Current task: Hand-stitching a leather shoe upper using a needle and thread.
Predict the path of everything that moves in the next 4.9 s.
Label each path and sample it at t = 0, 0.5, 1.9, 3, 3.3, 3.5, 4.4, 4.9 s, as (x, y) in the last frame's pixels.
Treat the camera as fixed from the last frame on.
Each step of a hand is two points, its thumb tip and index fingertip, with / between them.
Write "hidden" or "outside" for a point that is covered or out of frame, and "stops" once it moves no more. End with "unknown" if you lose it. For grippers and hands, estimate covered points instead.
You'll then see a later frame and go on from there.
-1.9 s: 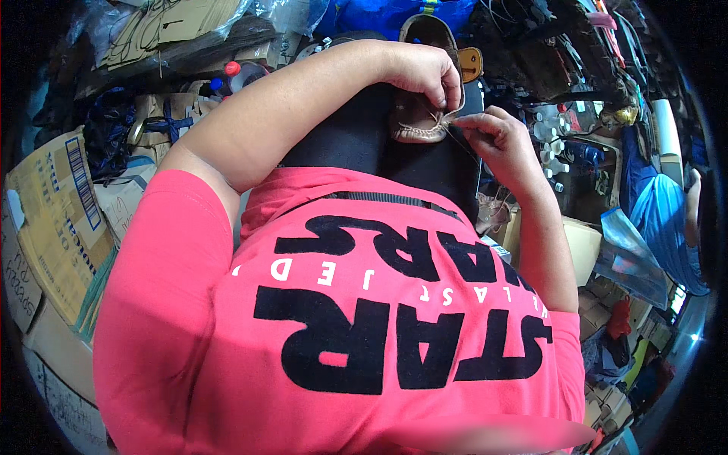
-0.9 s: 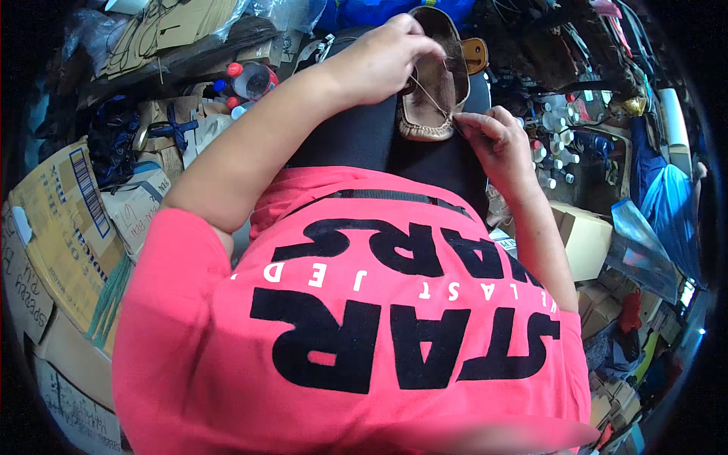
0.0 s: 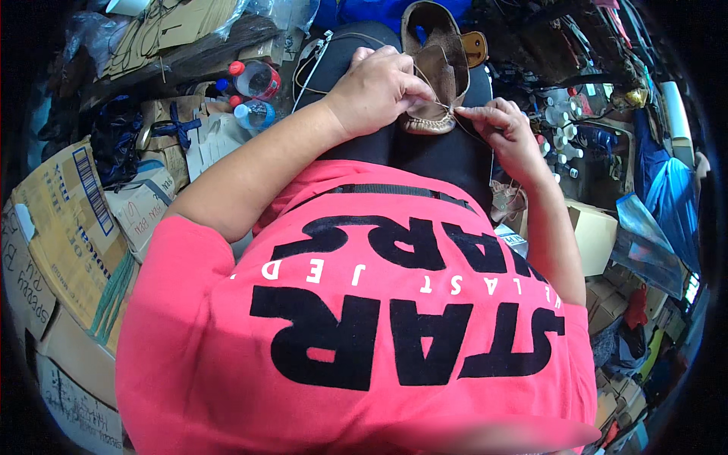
tan thread with needles: (447, 108) (447, 108) (463, 111) (446, 106) (422, 69) (443, 103) (451, 108) (447, 108)
left hand: (418, 102)/(430, 98) (421, 99)/(430, 96) (432, 99)/(431, 94) (334, 68)/(332, 67) (471, 150)/(454, 159) (273, 73)/(268, 67) (446, 106)/(449, 101) (436, 108)/(452, 107)
right hand: (483, 129)/(462, 111) (476, 123)/(458, 108) (484, 129)/(489, 128) (535, 117)/(532, 113) (501, 99)/(496, 107) (539, 154)/(537, 148) (470, 115)/(465, 106) (474, 124)/(463, 117)

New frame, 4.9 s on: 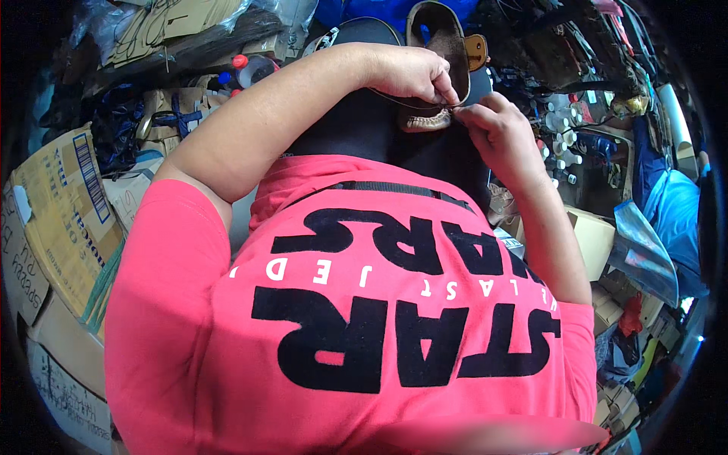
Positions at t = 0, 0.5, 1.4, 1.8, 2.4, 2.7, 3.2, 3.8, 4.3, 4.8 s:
left hand: (437, 107)/(454, 107) (431, 100)/(443, 95) outside/(360, 23) outside/(307, 26) (457, 89)/(453, 72) (459, 96)/(452, 86) (453, 91)/(454, 87) (450, 91)/(458, 90) (447, 98)/(458, 94) (441, 101)/(457, 94)
right hand: (475, 124)/(464, 117) (470, 114)/(454, 108) (522, 157)/(521, 162) (525, 173)/(533, 186) (466, 112)/(479, 110) (474, 134)/(488, 137) (488, 122)/(476, 107) (487, 119)/(476, 106) (479, 116)/(469, 106) (476, 115)/(466, 103)

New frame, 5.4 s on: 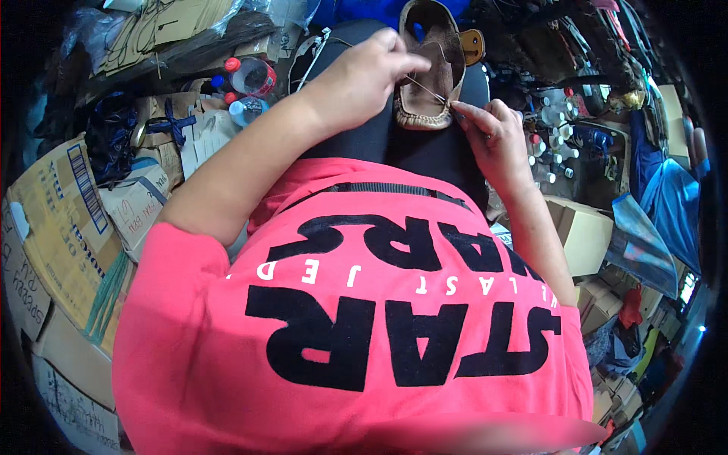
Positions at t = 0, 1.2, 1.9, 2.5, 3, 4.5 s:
tan thread with needles: (436, 96) (445, 103) (446, 103) (449, 113) (461, 109) (442, 97)
left hand: (397, 85)/(421, 76) (416, 92)/(426, 91) (411, 96)/(428, 91) (434, 101)/(433, 92) (430, 99)/(430, 94) (273, 76)/(270, 71)
right hand: (468, 125)/(456, 107) (474, 115)/(455, 99) (468, 118)/(457, 98) (450, 106)/(457, 105) (484, 131)/(490, 123) (538, 149)/(538, 146)

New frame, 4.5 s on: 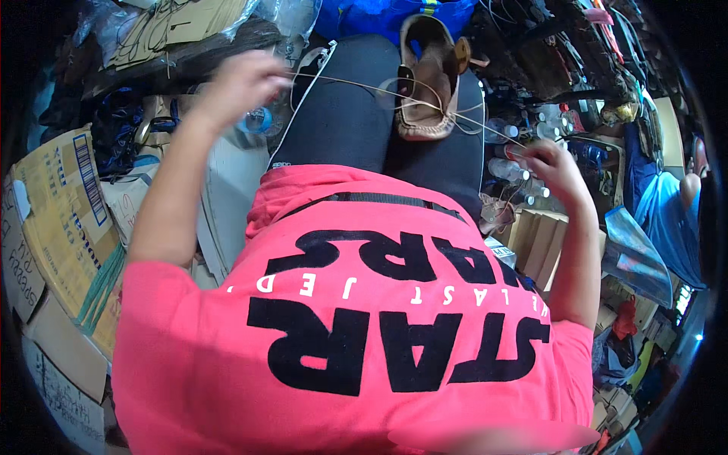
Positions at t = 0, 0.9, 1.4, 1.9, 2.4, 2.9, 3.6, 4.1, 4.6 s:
tan thread with needles: (438, 109) (447, 114) (442, 115) (438, 116) (442, 110) (434, 108) (449, 112) (461, 131) (448, 124)
left hand: (276, 84)/(274, 80) (441, 113)/(439, 104) (432, 113)/(448, 113) (427, 111)/(443, 107) (342, 96)/(329, 97) (333, 4)/(320, 38) (453, 104)/(448, 82) (449, 106)/(448, 88) (447, 104)/(452, 100)
right hand: (530, 161)/(531, 158) (467, 115)/(462, 109) (467, 131)/(455, 119) (462, 120)/(450, 114) (608, 152)/(600, 145) (503, 172)/(508, 180) (455, 123)/(463, 121) (496, 152)/(501, 158) (479, 137)/(468, 123)

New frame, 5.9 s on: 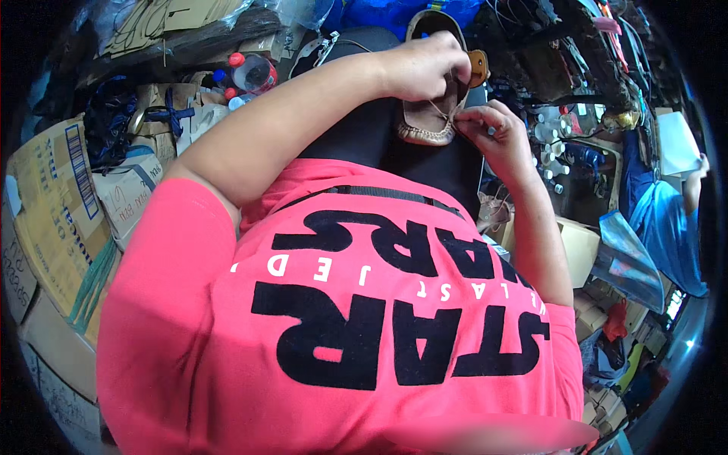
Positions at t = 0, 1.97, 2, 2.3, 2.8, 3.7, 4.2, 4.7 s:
brown leather shoe upper: (431, 84) (440, 73) (440, 74) (436, 70) (438, 71) (433, 77) stops
tan thread with needles: (447, 118) (446, 113) (446, 113) (442, 121) (460, 124) (440, 113) (421, 79) (430, 105)
left hand: (437, 94)/(456, 89) (429, 113)/(427, 102) (430, 114)/(427, 103) (435, 117)/(430, 107) (432, 109)/(432, 104) (384, 105)/(392, 103) (470, 174)/(454, 175) (288, 63)/(288, 44)
right hand: (462, 128)/(461, 117) (459, 126)/(453, 109) (458, 125)/(452, 108) (446, 121)/(451, 120) (477, 141)/(482, 136) (492, 125)/(482, 119) (503, 94)/(494, 98) (530, 170)/(529, 164)

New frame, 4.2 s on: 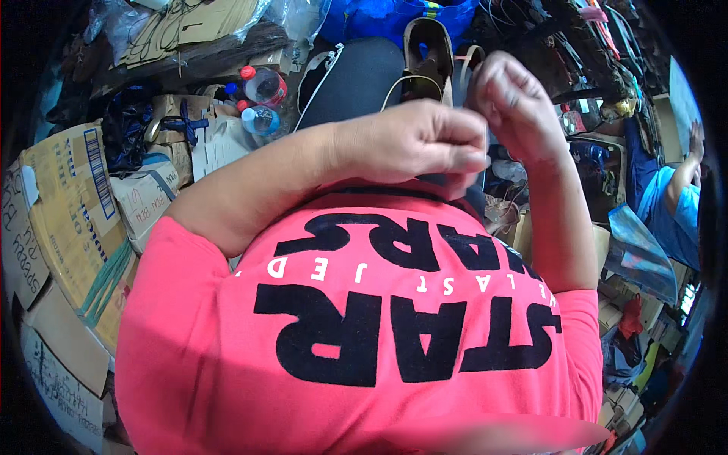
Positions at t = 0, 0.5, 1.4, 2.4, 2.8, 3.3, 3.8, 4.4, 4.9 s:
brown leather shoe upper: (428, 71) (428, 71) (432, 82) (426, 79) (427, 81) (427, 81) (427, 81) (432, 84) (434, 86)
tan thread with needles: (419, 78) (433, 108) (448, 116) (439, 121) (441, 111) (439, 111) (438, 111) (450, 118) (455, 124)
left hand: (470, 163)/(456, 166) (296, 73)/(296, 55) (438, 115)/(448, 110) (429, 109)/(439, 97) (376, 119)/(386, 99) (363, 17)/(363, 45) (296, 52)/(301, 37) (457, 106)/(451, 88) (458, 106)/(455, 98)
right hand: (496, 86)/(489, 92) (535, 167)/(534, 161) (468, 127)/(461, 117) (457, 122)/(448, 116) (523, 125)/(514, 130) (494, 148)/(504, 160) (549, 138)/(538, 129) (468, 138)/(477, 138) (484, 136)/(474, 119)

